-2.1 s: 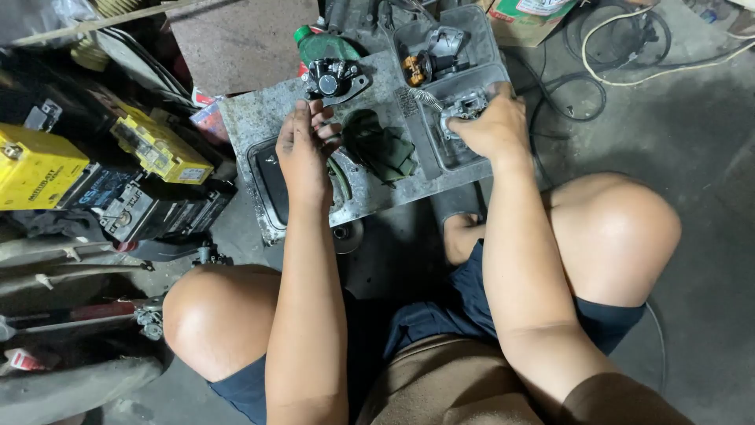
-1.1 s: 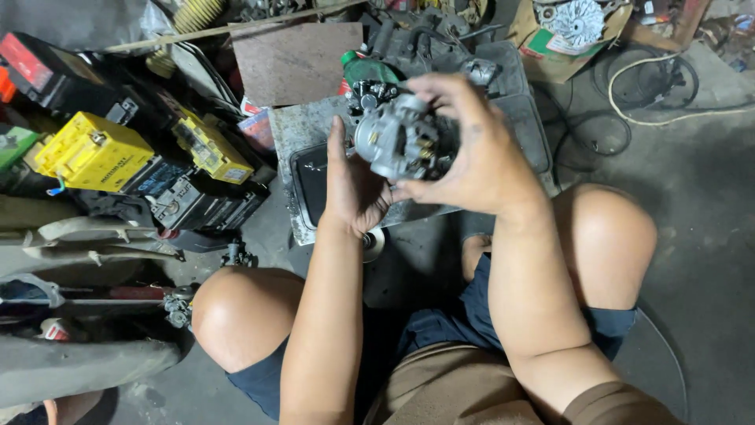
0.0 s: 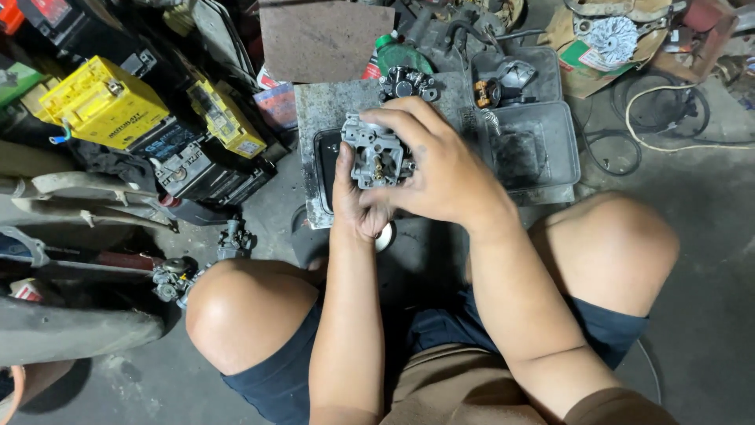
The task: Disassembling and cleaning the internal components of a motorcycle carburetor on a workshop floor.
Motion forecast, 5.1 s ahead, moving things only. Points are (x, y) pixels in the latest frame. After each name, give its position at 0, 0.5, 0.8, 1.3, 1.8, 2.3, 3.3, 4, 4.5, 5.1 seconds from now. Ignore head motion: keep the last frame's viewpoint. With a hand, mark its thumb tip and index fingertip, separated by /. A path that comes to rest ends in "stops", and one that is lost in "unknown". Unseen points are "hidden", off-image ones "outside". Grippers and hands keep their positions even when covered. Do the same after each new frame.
silver carburetor body: (380, 151) (392, 163) (397, 145) (375, 130) (339, 141) (355, 145) (389, 146) (409, 141) (404, 131) (420, 131)
left hand: (345, 147)/(385, 131) (344, 150)/(397, 142) (325, 133)/(390, 126) (335, 178)/(365, 135) (289, 172)/(335, 118) (300, 168)/(346, 136) (332, 127)/(386, 130) (355, 118)/(410, 129) (364, 124)/(400, 107) (375, 114)/(430, 112)
right hand: (362, 205)/(364, 118) (393, 148)/(393, 126) (414, 121)/(413, 114) (416, 103)/(402, 111) (379, 131)/(370, 128) (395, 155)/(384, 118) (419, 148)/(417, 130) (434, 147)/(436, 129) (531, 112)/(524, 96) (506, 137)/(509, 129)

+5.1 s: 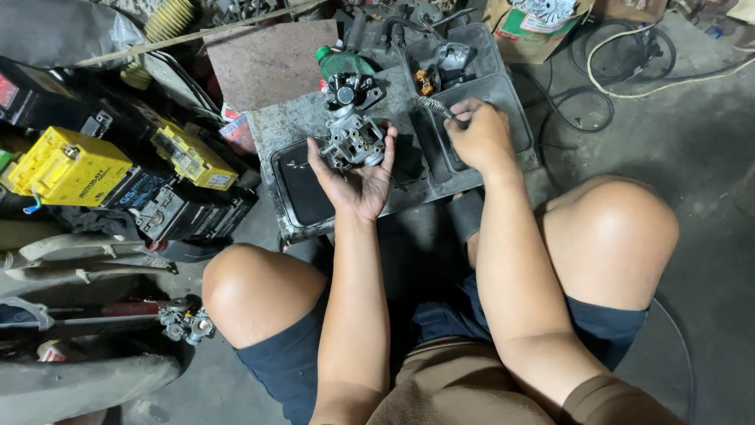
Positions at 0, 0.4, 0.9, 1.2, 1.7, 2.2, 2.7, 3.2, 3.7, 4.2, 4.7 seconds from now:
silver carburetor body: (353, 141) (355, 143) (345, 143) (343, 149) (347, 166) (353, 178) (347, 190) (351, 189) (311, 169) (283, 171) (281, 167)
left hand: (302, 135)/(361, 120) (305, 138)/(361, 122) (294, 140)/(348, 123) (296, 146)/(350, 128) (316, 179)/(336, 152) (330, 182)/(339, 139) (314, 184)/(340, 177) (315, 187)/(339, 182) (260, 173)/(325, 146) (236, 184)/(290, 148) (230, 183)/(280, 142)
right hand: (450, 124)/(453, 116) (450, 120)/(454, 111) (435, 141)/(439, 137) (414, 135)/(409, 138) (367, 153)/(368, 139) (370, 173)/(375, 163) (359, 186)/(347, 167) (348, 145)/(342, 147) (377, 133)/(363, 120) (366, 142)/(380, 145) (339, 174)/(341, 167)

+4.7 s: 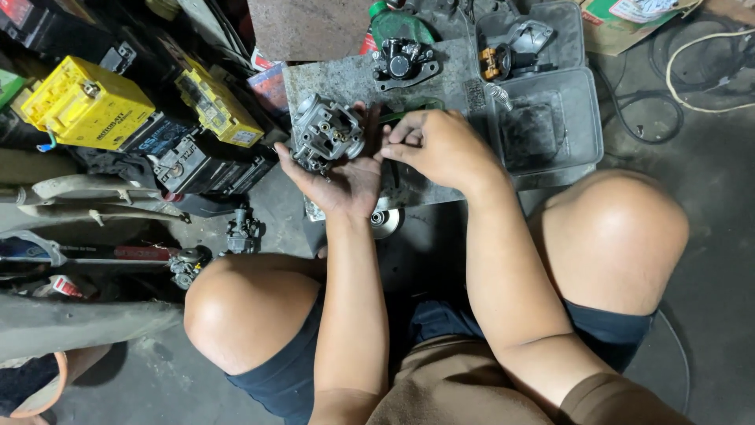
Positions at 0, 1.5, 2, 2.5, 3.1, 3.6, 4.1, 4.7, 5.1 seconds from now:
silver carburetor body: (327, 133) (338, 125) (282, 147) (280, 148) (273, 153) (276, 154) (294, 146) (321, 135) (335, 131)
thin green-handled tool: (388, 118) (388, 118) (388, 118) (379, 127) (379, 127) (387, 134) (386, 148) hidden hidden
left hand: (271, 145)/(329, 105) (302, 126)/(322, 117) (237, 167)/(277, 126) (230, 174)/(275, 126) (223, 179)/(268, 129) (226, 175)/(271, 123) (240, 164)/(290, 115) (268, 153)/(328, 108) (279, 150)/(347, 107)
right hand: (391, 153)/(393, 144) (367, 146)/(382, 128) (423, 125)/(421, 110) (391, 134)/(388, 117) (401, 122)/(415, 124) (402, 131)/(408, 132) (398, 146)/(400, 147) (410, 156)/(410, 140) (408, 155)/(411, 146)

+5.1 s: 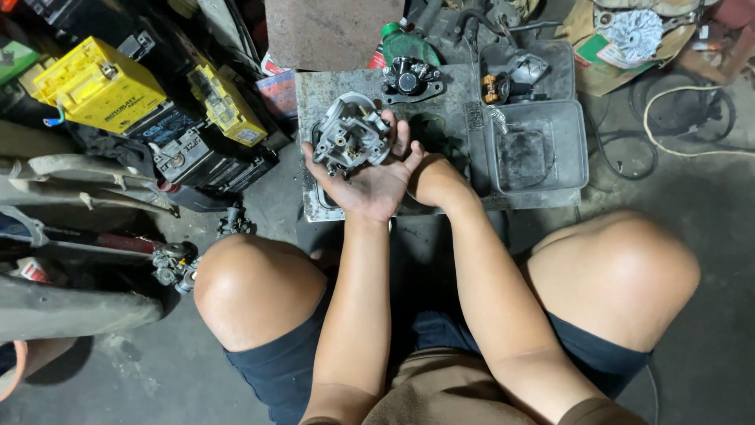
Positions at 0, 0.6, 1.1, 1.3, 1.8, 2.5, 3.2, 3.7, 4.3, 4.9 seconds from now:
dark green rag: (434, 135) (434, 135) (434, 135) (434, 135) (434, 135) (434, 135) (434, 135) (434, 135) (433, 137) (458, 118)
left hand: (296, 146)/(364, 112) (306, 139)/(372, 112) (301, 135)/(367, 107) (298, 133)/(361, 104) (304, 130)/(364, 113) (302, 119)/(352, 114) (325, 106)/(331, 129) (292, 118)/(325, 118) (288, 117)/(323, 122) (319, 114)/(338, 122)
right hand: (413, 166)/(414, 158) (412, 154)/(417, 159) (431, 122)/(437, 144) (408, 159)/(402, 144) (375, 204)/(353, 142) (389, 186)/(369, 142) (399, 167)/(379, 137) (444, 137)/(448, 109) (447, 134)/(455, 128) (483, 120)/(486, 102)

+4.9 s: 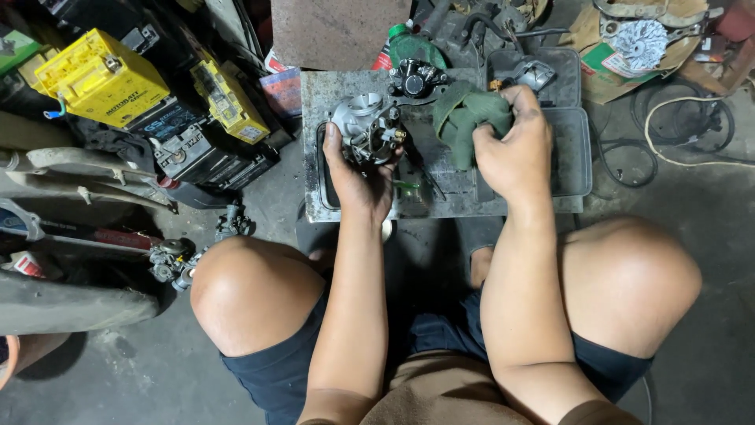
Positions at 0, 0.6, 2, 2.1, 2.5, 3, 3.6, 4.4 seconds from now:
silver carburetor body: (367, 129) (374, 132) (392, 129) (395, 128) (406, 125) (416, 126) (412, 122) (413, 120)
dark green rag: (468, 120) (443, 136) hidden hidden hidden (557, 103) (566, 87) (623, 68)
left hand: (324, 113)/(342, 122) (323, 127)/(369, 109) (345, 136)/(399, 100) (345, 134)/(407, 101) (354, 116)/(404, 102) (380, 123)/(412, 112) (384, 119)/(414, 113) (393, 138)/(418, 115)
right hand: (487, 126)/(490, 107) (440, 155)/(449, 171) (514, 143)/(523, 120) (516, 132)/(530, 110) (490, 119)/(492, 111) (444, 148)/(465, 118) (447, 140)/(470, 97) (447, 143)/(489, 77)

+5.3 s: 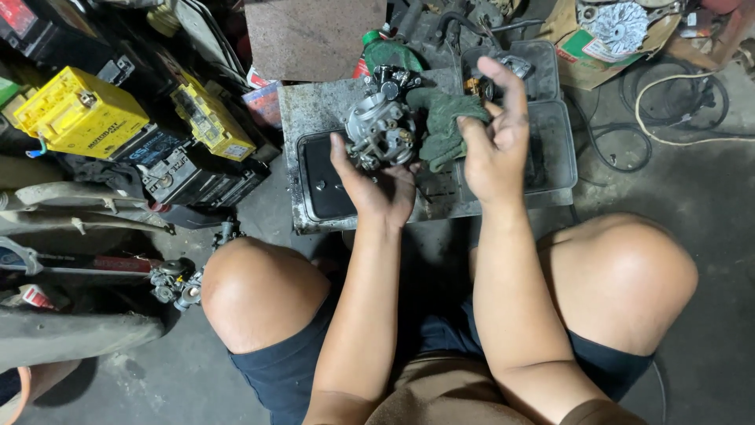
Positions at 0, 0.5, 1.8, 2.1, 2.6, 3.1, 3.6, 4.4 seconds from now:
silver carburetor body: (381, 131) (391, 134) (370, 129) (363, 128) (381, 129) (383, 132) (401, 134) (399, 132)
dark green rag: (446, 125) (439, 122) (421, 151) (389, 164) (408, 164) (454, 136) stops
left hand: (334, 139)/(378, 110) (348, 140)/(390, 110) (331, 141)/(372, 113) (321, 137)/(364, 118) (333, 127)/(381, 116) (327, 129)/(386, 110) (359, 133)/(398, 125) (359, 134)/(398, 113)
right hand: (464, 123)/(487, 64) (435, 150)/(454, 72) (415, 168)/(429, 119) (391, 185)/(386, 135) (411, 184)/(408, 138) (467, 154)/(470, 109) (444, 149)/(443, 93) (452, 144)/(460, 79)

